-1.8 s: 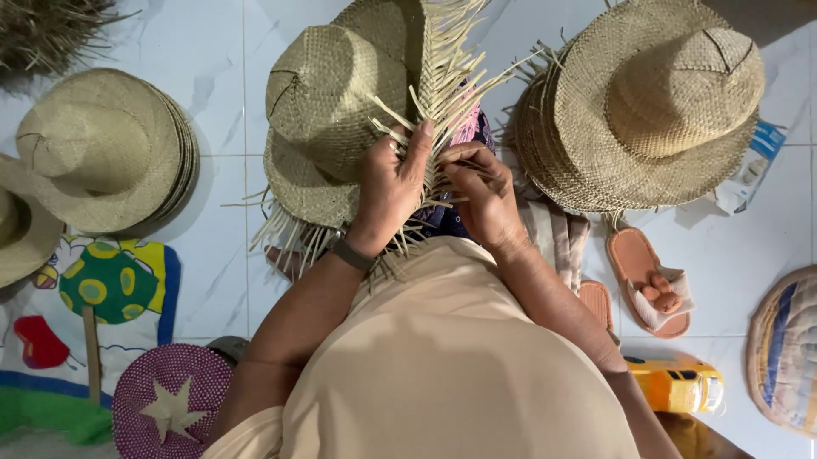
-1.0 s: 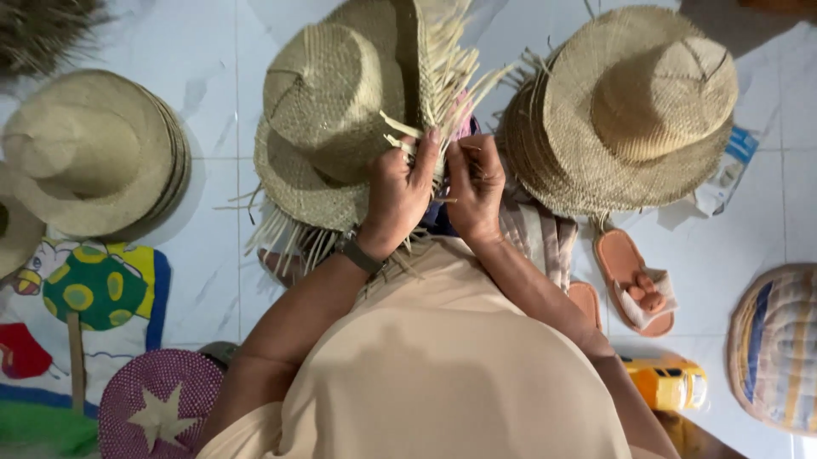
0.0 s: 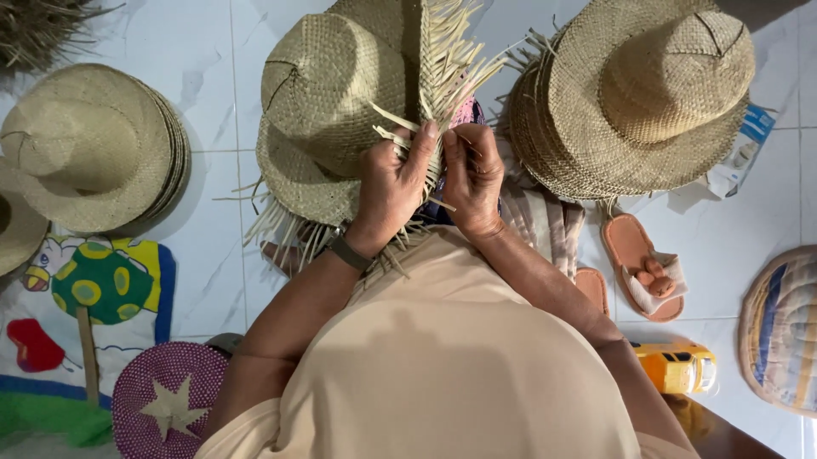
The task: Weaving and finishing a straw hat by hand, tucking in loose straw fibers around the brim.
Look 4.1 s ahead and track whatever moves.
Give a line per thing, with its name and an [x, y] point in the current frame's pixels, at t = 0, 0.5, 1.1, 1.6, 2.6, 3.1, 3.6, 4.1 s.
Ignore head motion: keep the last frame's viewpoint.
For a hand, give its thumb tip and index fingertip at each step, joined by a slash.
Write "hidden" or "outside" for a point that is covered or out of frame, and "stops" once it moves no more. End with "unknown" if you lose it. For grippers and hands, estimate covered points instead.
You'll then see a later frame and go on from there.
left hand: [429, 125]/[434, 158] [440, 148]/[426, 145] [415, 110]/[417, 137] [428, 123]/[427, 143] [431, 121]/[427, 153] [418, 118]/[421, 152] [417, 115]/[427, 148] [462, 223]/[447, 159]
right hand: [452, 135]/[448, 139] [441, 138]/[441, 142] [430, 162]/[430, 158] [442, 147]/[438, 151] [447, 154]/[444, 153] [429, 156]/[435, 155] [434, 137]/[435, 141] [448, 130]/[450, 131]

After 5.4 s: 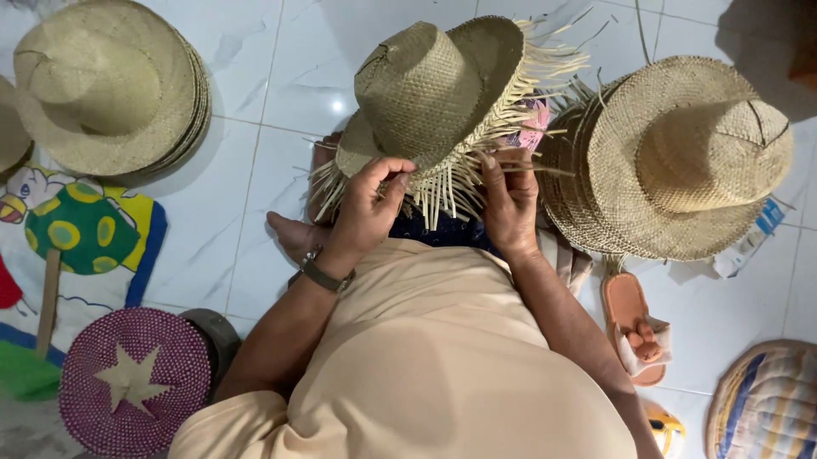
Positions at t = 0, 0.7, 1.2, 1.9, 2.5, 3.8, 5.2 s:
straw hat with unfinished fringed brim: [431, 107] [507, 109] [496, 102] [516, 109] [512, 106] [470, 73] [525, 93]
left hand: [405, 176]/[415, 164] [538, 207]/[546, 198] [494, 201]/[502, 191] [510, 212]/[512, 180] [530, 195]/[520, 180] [529, 139]/[513, 154] [568, 170]/[550, 190]
right hand: [483, 159]/[485, 165] [527, 244]/[554, 224] [523, 209]/[523, 207] [530, 197]/[531, 197] [520, 196]/[521, 193] [528, 149]/[522, 153] [534, 186]/[545, 179]

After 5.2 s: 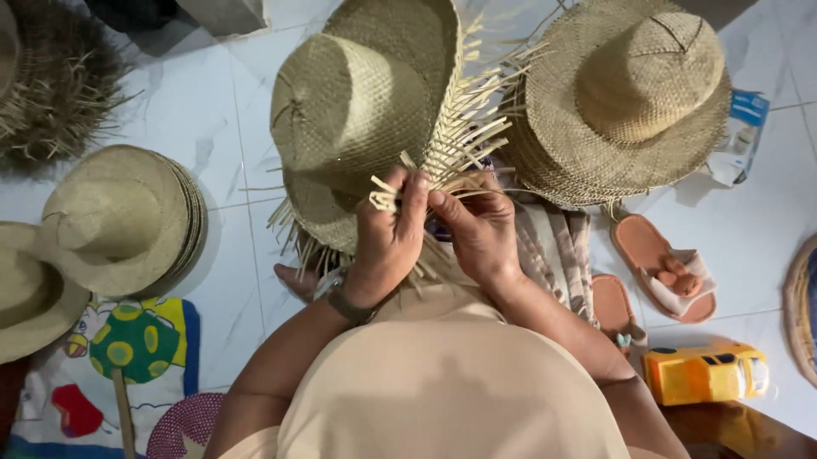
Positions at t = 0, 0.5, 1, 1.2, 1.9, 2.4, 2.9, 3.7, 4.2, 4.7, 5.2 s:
straw hat with unfinished fringed brim: [364, 125] [364, 127] [360, 127] [362, 126] [360, 130] [354, 136] [359, 132] [357, 130] [368, 109] [375, 121] [381, 121]
left hand: [422, 177]/[427, 198] [421, 160]/[429, 185] [436, 168]/[427, 168] [432, 150]/[424, 161] [434, 166]/[434, 185] [420, 162]/[423, 186] [436, 170]/[435, 194] [437, 153]/[422, 175] [429, 158]/[425, 178] [460, 182]/[450, 197] [444, 185]/[433, 209]
right hand: [431, 193]/[442, 181] [444, 189]/[443, 192] [430, 200]/[431, 194] [429, 199]/[430, 193] [460, 168]/[455, 170] [441, 199]/[439, 191] [463, 174]/[459, 174] [432, 197]/[433, 195] [433, 196]/[437, 196] [467, 181]/[469, 172] [469, 210]/[473, 209]

